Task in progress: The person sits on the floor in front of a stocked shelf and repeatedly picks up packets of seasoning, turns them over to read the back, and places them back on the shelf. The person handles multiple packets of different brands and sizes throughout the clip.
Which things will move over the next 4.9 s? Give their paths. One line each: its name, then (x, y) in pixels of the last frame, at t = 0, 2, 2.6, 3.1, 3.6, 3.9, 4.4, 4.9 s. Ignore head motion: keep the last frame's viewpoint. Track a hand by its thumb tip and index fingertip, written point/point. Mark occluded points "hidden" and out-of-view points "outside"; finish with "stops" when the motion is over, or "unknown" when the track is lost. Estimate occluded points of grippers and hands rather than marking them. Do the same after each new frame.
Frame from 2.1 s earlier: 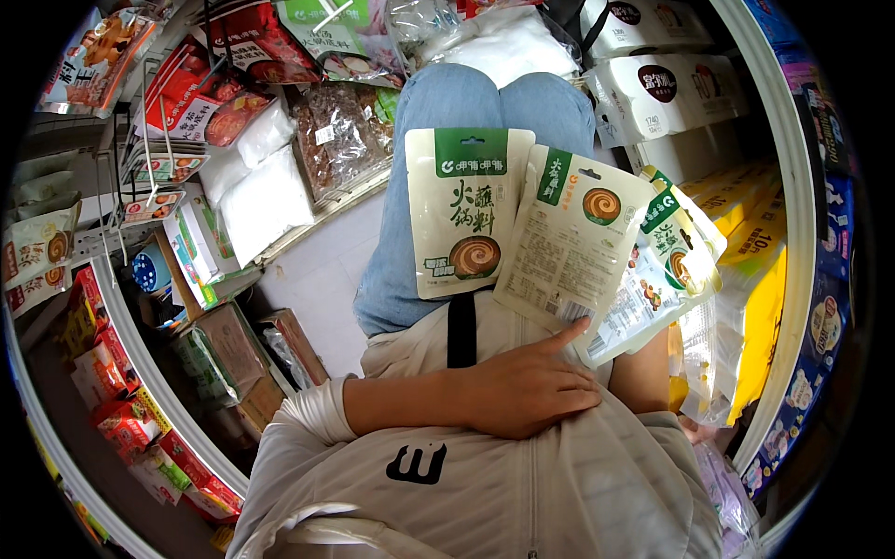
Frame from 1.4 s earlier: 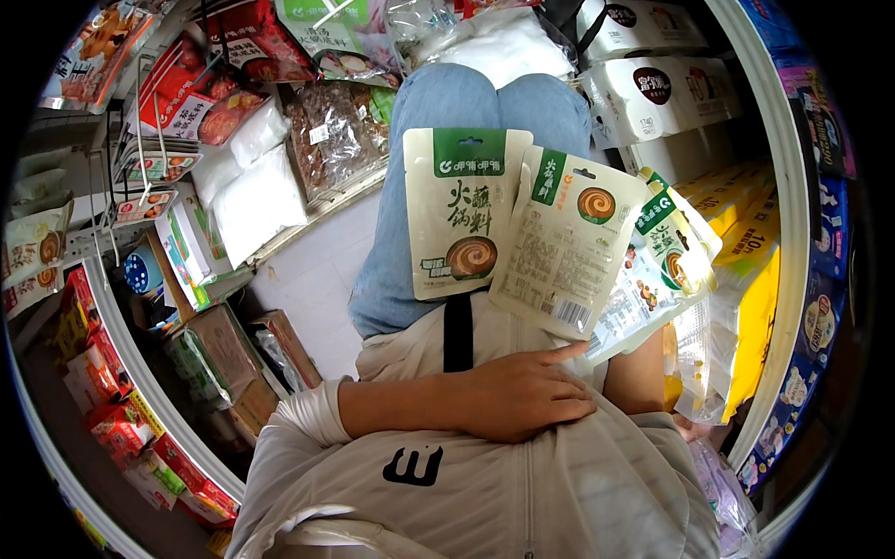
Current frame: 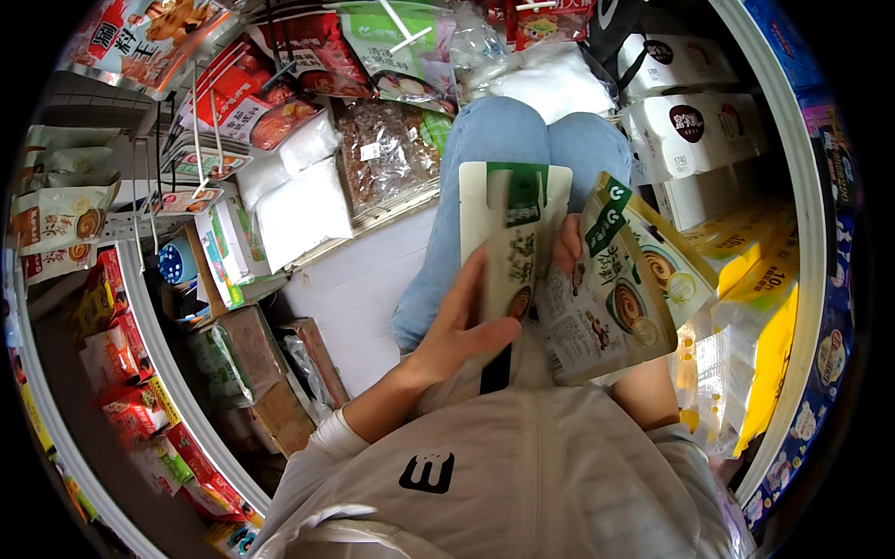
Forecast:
cream and green hot pot dipping sauce packet: (512, 259) (365, 215) (368, 214) (365, 208) (358, 215) (396, 195) (489, 224) (610, 307)
bunch of gold-edged green and white sauce packets: (622, 286) (628, 293) (629, 294) (627, 293) (628, 292) (627, 293) (632, 287) (696, 287)
left hand: (515, 324)/(505, 240) (394, 203)/(429, 253) (400, 205)/(431, 257) (389, 210)/(429, 263) (379, 208)/(415, 251) (390, 212)/(404, 198) (490, 274)/(493, 258) (493, 274)/(479, 259)
right hand: (632, 240)/(586, 247) (640, 250)/(615, 254) (639, 253)/(615, 254) (648, 258)/(618, 253) (644, 254)/(610, 253) (644, 257)/(609, 254) (643, 246)/(611, 242) (656, 234)/(634, 248)

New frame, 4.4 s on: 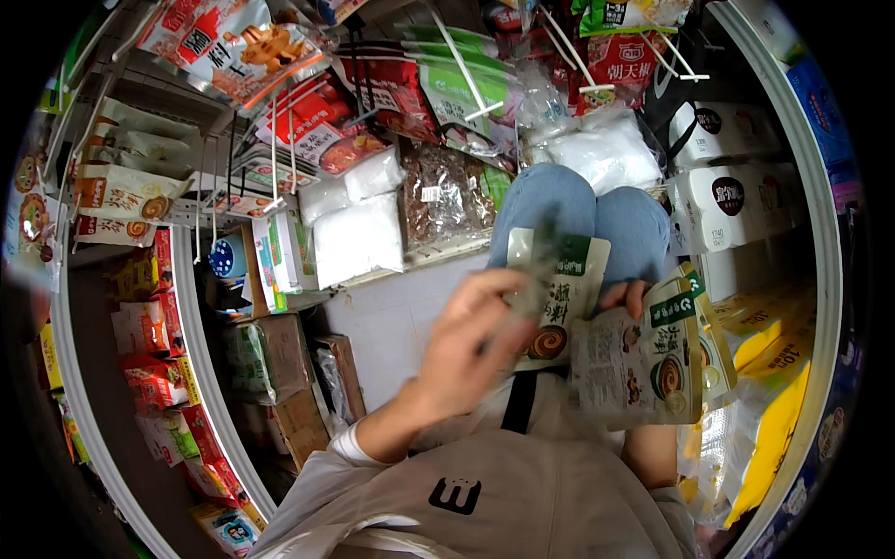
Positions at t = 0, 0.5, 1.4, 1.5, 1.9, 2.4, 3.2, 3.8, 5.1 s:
cream and green hot pot dipping sauce packet: (559, 296) (559, 296) (495, 260) (495, 258) (506, 260) (608, 310) (524, 250) (437, 235) (363, 251)
cream and green hot pot dipping sauce packet: (531, 286) (627, 372) (642, 368) (643, 368) (644, 362) (643, 348) (642, 347) (638, 347) (628, 350)
bunch of gold-edged green and white sauce packets: (650, 356) (708, 362) (721, 346) (722, 346) (723, 341) (709, 340) (722, 324) stops
left hand: (525, 330)/(530, 316) (527, 329)/(518, 314) (440, 237)/(449, 246) (437, 234)/(447, 243) (449, 235)/(455, 242) (575, 325)/(578, 287) (524, 262)/(495, 231) (433, 237)/(402, 219) (374, 215)/(433, 256)
right hand: (666, 320)/(638, 312) (680, 309)/(658, 321) (704, 314)/(677, 321) (704, 314)/(676, 321) (695, 310)/(664, 308) (699, 307)/(669, 301) (696, 298)/(668, 294) (693, 296)/(661, 295) (692, 295)/(653, 288)

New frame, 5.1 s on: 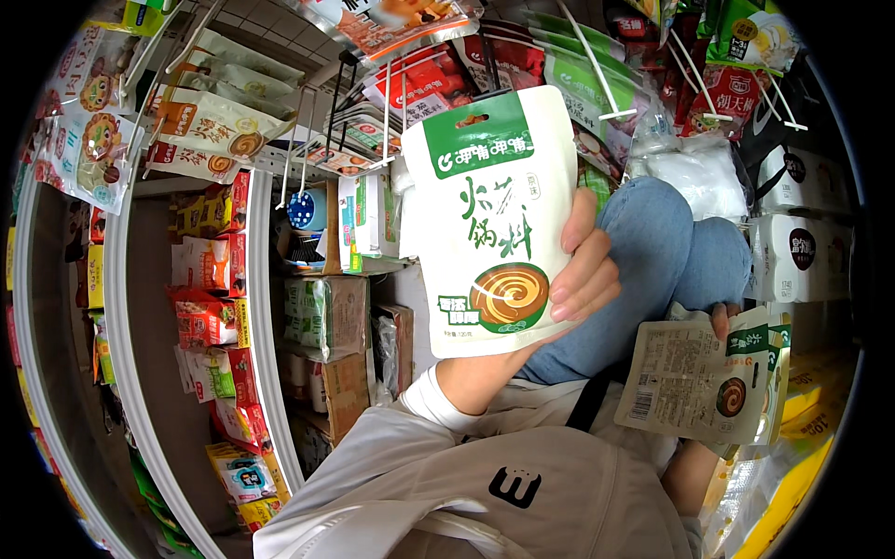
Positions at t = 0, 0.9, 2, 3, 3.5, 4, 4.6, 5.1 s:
cream and green hot pot dipping sauce packet: (494, 224) (517, 224) (527, 227) (669, 353) (599, 378) (566, 348) (560, 348) (600, 375)
cream and green hot pot dipping sauce packet: (694, 380) (694, 378) (694, 379) (723, 373) (638, 255) (584, 217) (584, 217) (660, 296)
bunch of gold-edged green and white sauce packets: (773, 377) (773, 379) (775, 379) (766, 380) (732, 381) (713, 376) (712, 375) (726, 366)
left hand: (512, 190)/(561, 244) (505, 187)/(568, 245) (509, 197)/(579, 250) (636, 414)/(682, 341) (593, 321)/(620, 285) (545, 290)/(570, 247) (552, 298)/(574, 247) (612, 343)/(632, 299)
right hand: (761, 340)/(729, 324) (761, 326)/(726, 327) (758, 334)/(728, 329) (766, 355)/(754, 304) (769, 343)/(754, 293) (770, 332)/(752, 290) (768, 341)/(750, 303) (759, 345)/(745, 314)

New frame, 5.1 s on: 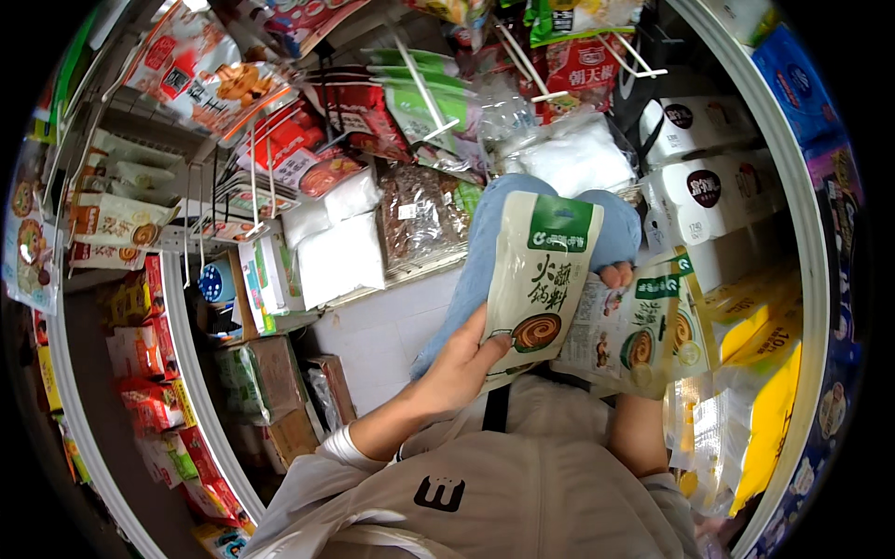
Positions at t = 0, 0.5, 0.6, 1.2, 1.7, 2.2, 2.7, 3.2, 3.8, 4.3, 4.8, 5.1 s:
cream and green hot pot dipping sauce packet: (501, 372) (465, 269) (456, 270) (464, 274) (462, 271) (459, 288) (467, 287) (500, 274) hidden hidden hidden hidden
cream and green hot pot dipping sauce packet: (540, 282) (511, 265) (501, 237) (518, 229) (522, 230) (517, 240) (524, 240) (537, 264) (519, 286) (488, 302) (470, 288) (466, 282)
bunch of gold-edged green and white sauce packets: (636, 324) (570, 287) (529, 280) (509, 313) (498, 334) (500, 344) (509, 336) (556, 332) (557, 335) (551, 335) (512, 329) (509, 321)
crumpled grey cleaning cloth: hidden hidden (569, 302) (578, 302) (569, 302) (541, 307) (562, 303) (597, 311) (597, 319) (595, 319) (565, 311) (562, 304)
left hand: (502, 339)/(513, 293) (517, 330)/(501, 276) (502, 320)/(488, 274) (496, 322)/(477, 265) (491, 319)/(469, 266) (494, 329)/(466, 281) (487, 331)/(464, 279) (529, 294)/(508, 250) (522, 237)/(514, 222) (473, 284)/(472, 255) (461, 289)/(468, 259) (473, 275)/(477, 262)
right hand: (667, 293)/(639, 270) (586, 246)/(566, 239) (568, 247)/(553, 238) (533, 285)/(542, 255) (529, 322)/(539, 265) (511, 340)/(526, 289) (523, 315)/(548, 293) (566, 313)/(577, 291) (566, 316)/(576, 303) (564, 317)/(575, 303) (530, 301)/(535, 266) (524, 298)/(529, 253)

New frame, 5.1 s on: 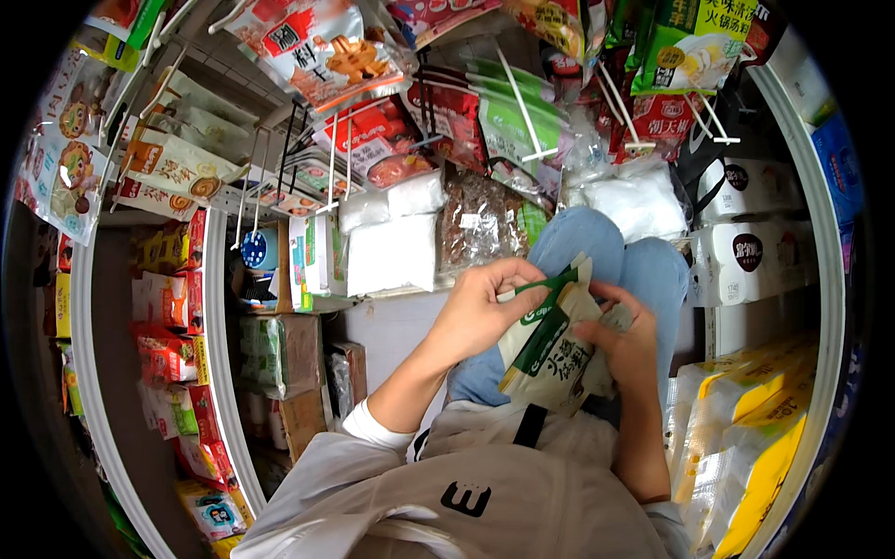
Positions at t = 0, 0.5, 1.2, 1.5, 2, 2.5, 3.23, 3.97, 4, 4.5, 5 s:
cream and green hot pot dipping sauce packet: (529, 305) (510, 299) (529, 290) (529, 290) (528, 289) (522, 292) (526, 286) hidden hidden hidden hidden
bunch of gold-edged green and white sauce packets: (557, 349) (550, 339) (550, 339) (550, 339) (549, 339) (550, 340) (546, 339) (530, 340) stops
crumpled grey cleaning cloth: (608, 342) (615, 319) (621, 316) (620, 317) (623, 316) (615, 317) (606, 323) (582, 337) (581, 336) (581, 336) (592, 335)
left hand: (537, 299)/(542, 288) (514, 289)/(512, 282) (520, 313)/(521, 306) (523, 316)/(525, 307) (520, 318)/(525, 310) (520, 317)/(517, 311) (515, 312)/(520, 304) (499, 287)/(505, 290) (500, 286)/(506, 289) (502, 294)/(504, 289) (505, 290)/(498, 271)
right hand: (576, 330)/(587, 289) (576, 314)/(583, 287) (584, 311)/(591, 289) (583, 313)/(591, 292) (582, 314)/(591, 291) (576, 313)/(581, 295) (570, 308)/(579, 309) (556, 302)/(565, 307) (555, 302)/(564, 306) (552, 304)/(559, 306) (555, 301)/(565, 280)

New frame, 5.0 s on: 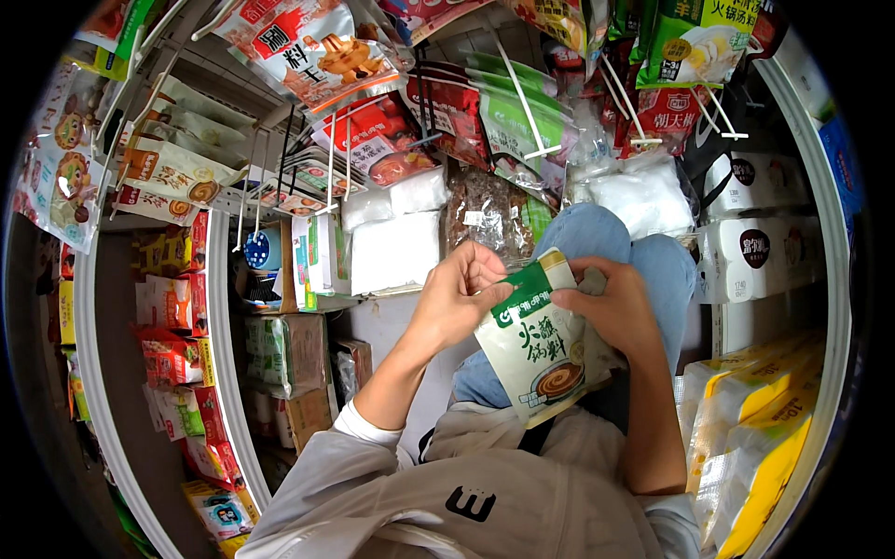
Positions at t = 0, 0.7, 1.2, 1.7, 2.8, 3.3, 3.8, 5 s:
bunch of gold-edged green and white sauce packets: (537, 340) (541, 360) (397, 343) (235, 253) (197, 157) (226, 114) (259, 52) hidden
crumpled grey cleaning cloth: (598, 333) (614, 321) (482, 346) (269, 167) (233, 126) (272, 76) (549, 292) (678, 272)
left hand: (509, 287)/(502, 268) (513, 313)/(511, 302) (342, 313)/(332, 314) (181, 207)/(177, 191) (148, 116)/(134, 111) (177, 81)/(170, 74) (200, 34)/(192, 24) (521, 356)/(519, 359)
right hand: (560, 298)/(570, 277) (574, 322)/(587, 314) (426, 317)/(427, 293) (214, 179)/(236, 164) (174, 83)/(201, 67) (223, 80)/(256, 38) (510, 236)/(513, 207) (689, 213)/(669, 213)

